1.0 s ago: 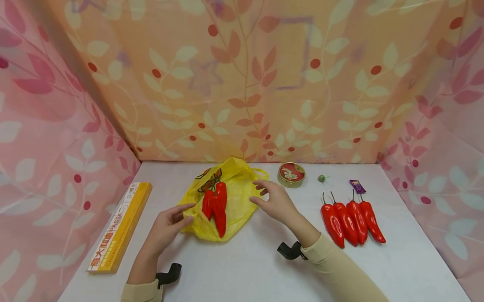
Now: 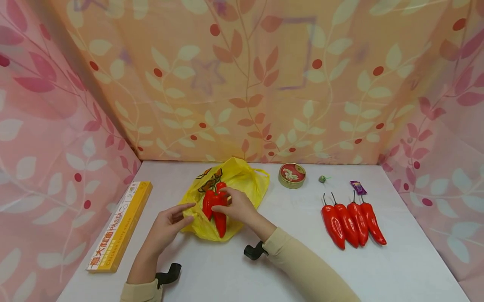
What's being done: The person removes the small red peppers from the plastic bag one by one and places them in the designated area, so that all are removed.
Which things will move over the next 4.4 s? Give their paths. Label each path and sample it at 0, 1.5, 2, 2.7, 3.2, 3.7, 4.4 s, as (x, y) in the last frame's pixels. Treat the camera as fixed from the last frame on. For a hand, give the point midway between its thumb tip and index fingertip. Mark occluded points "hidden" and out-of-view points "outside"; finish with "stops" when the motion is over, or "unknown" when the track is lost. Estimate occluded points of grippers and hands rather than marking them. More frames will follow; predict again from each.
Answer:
small red pepper: (219, 216) (251, 201) (276, 204) (297, 214) (315, 218) (321, 225) (321, 228)
right hand: (214, 200) (249, 188) (273, 184) (291, 201) (310, 206) (314, 212) (313, 209)

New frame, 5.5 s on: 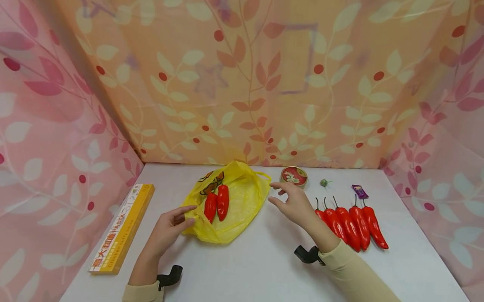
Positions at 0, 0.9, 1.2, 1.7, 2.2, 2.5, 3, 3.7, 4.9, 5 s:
small red pepper: (223, 202) (223, 202) (223, 202) (223, 202) (227, 199) (232, 199) (244, 201) (266, 210) (302, 228) (304, 229)
right hand: (269, 193) (228, 184) (220, 186) (216, 191) (221, 190) (224, 189) (235, 191) (255, 195) (296, 214) (298, 215)

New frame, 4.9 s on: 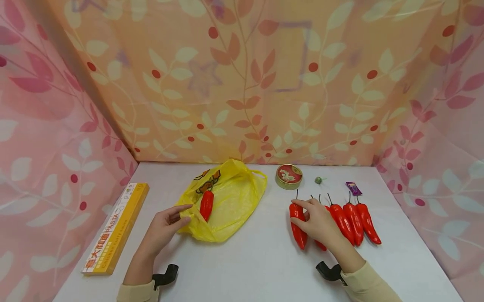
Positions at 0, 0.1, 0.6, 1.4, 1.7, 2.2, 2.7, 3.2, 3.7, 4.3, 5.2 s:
small red pepper: (206, 206) (206, 206) (206, 206) (206, 206) (206, 206) (206, 206) (206, 206) (206, 206) (207, 205) (215, 203) (226, 205)
right hand: (291, 211) (293, 213) (297, 215) (293, 206) (277, 199) (250, 189) (226, 184) (208, 188) (201, 196) (209, 190) (216, 194)

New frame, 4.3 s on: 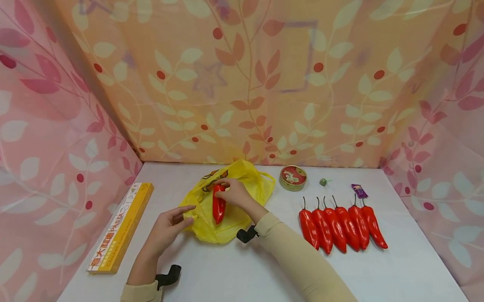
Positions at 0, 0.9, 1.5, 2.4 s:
small red pepper: (219, 204) (230, 206) (258, 209) (295, 231)
right hand: (213, 190) (219, 195) (250, 194) (287, 217)

